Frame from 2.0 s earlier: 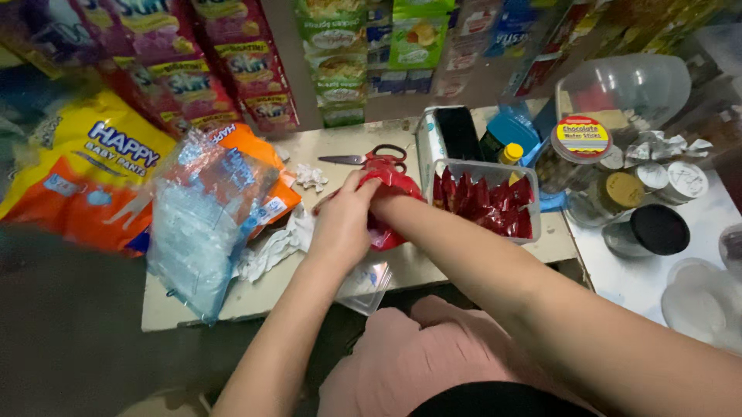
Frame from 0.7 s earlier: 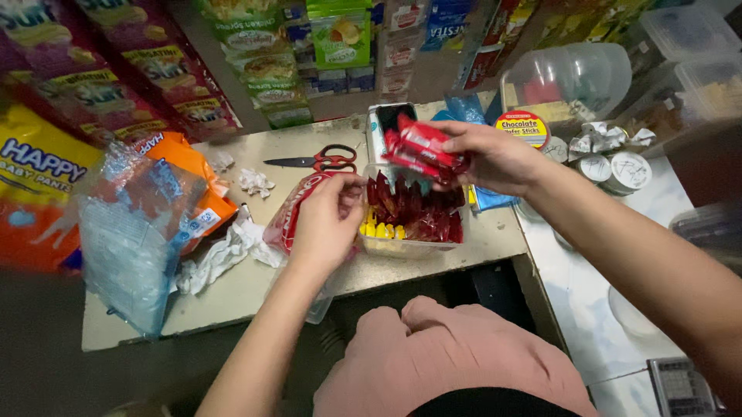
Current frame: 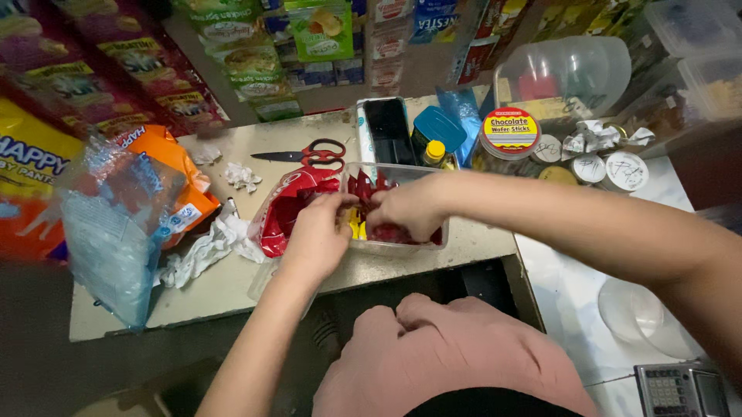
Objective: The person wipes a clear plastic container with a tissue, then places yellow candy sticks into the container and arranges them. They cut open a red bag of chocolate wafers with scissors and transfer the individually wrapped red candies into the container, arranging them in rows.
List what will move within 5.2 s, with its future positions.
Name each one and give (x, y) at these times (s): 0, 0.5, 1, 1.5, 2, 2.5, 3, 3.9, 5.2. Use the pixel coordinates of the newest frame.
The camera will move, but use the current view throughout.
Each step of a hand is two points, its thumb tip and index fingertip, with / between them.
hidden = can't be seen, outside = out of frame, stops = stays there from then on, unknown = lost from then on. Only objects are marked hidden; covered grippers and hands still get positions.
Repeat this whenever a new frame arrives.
red Nissin wafer bag: (290, 211) (290, 211) (290, 211) (290, 211) (310, 208) (298, 196) (270, 204) (238, 172) (238, 172)
bunch of red wrapped wafers: (392, 222) (400, 223) (406, 229) (408, 229) (390, 225) hidden hidden hidden hidden
bunch of red wrapped wafers: hidden hidden hidden hidden hidden hidden hidden (400, 178) (322, 163)
left hand: (345, 224)/(353, 198) (381, 228)/(376, 220) (405, 226)/(390, 229) (411, 233)/(388, 225) (292, 215)/(291, 210) (258, 217)/(270, 187) (250, 218)/(254, 183) (378, 194)/(396, 121) (351, 179)/(322, 141)
right hand: (418, 244)/(376, 236) (440, 211)/(421, 205) (430, 226)/(406, 220) (433, 231)/(408, 222) (386, 164)/(364, 153) (273, 219)/(270, 217) (279, 208)/(276, 192) (398, 189)/(396, 193) (381, 215)/(351, 203)

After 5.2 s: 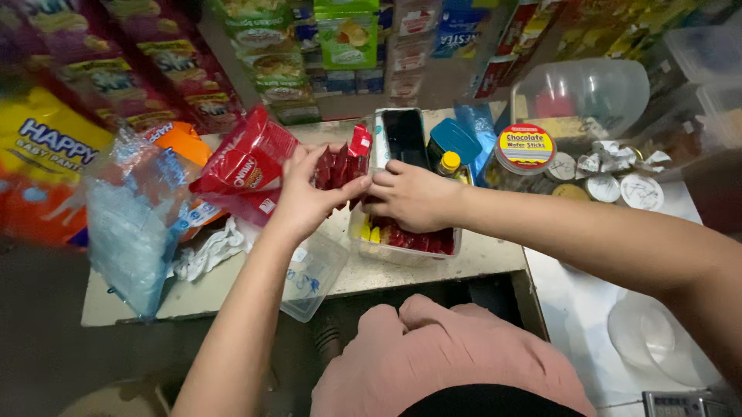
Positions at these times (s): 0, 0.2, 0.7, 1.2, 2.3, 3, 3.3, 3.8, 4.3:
bunch of red wrapped wafers: (341, 166) (354, 173) (368, 202) (371, 214) (392, 227) hidden hidden hidden hidden
single red wrapped wafer: hidden hidden hidden hidden (445, 147) (434, 149) (382, 174) (370, 191) (363, 196)
left hand: (367, 183)/(342, 145) (376, 199)/(356, 160) (389, 226)/(366, 187) (381, 242)/(366, 206) (382, 239)/(374, 223) (387, 208)/(370, 198) (374, 206)/(364, 192) (354, 211)/(349, 192) (356, 250)/(367, 225)
right hand: (393, 220)/(365, 206) (396, 227)/(385, 208) (404, 232)/(399, 210) (405, 232)/(395, 203) (453, 160)/(456, 134) (451, 152)/(438, 135) (393, 175)/(398, 153) (376, 204)/(376, 190) (458, 249)/(450, 219)

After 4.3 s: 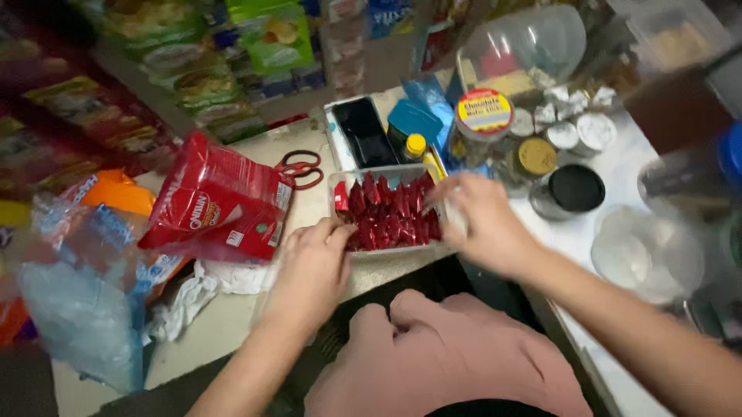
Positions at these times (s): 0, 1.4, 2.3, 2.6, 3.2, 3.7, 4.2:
left hand: (346, 255)/(351, 227) (361, 259)/(372, 232) (357, 274)/(377, 239) (326, 256)/(337, 228) (348, 266)/(365, 229) (356, 271)/(374, 223) (367, 273)/(379, 227)
right hand: (448, 228)/(434, 200) (389, 280)/(389, 241) (394, 290)/(403, 235) (406, 276)/(414, 235) (411, 279)/(404, 238) (404, 285)/(406, 238) (407, 290)/(412, 237)

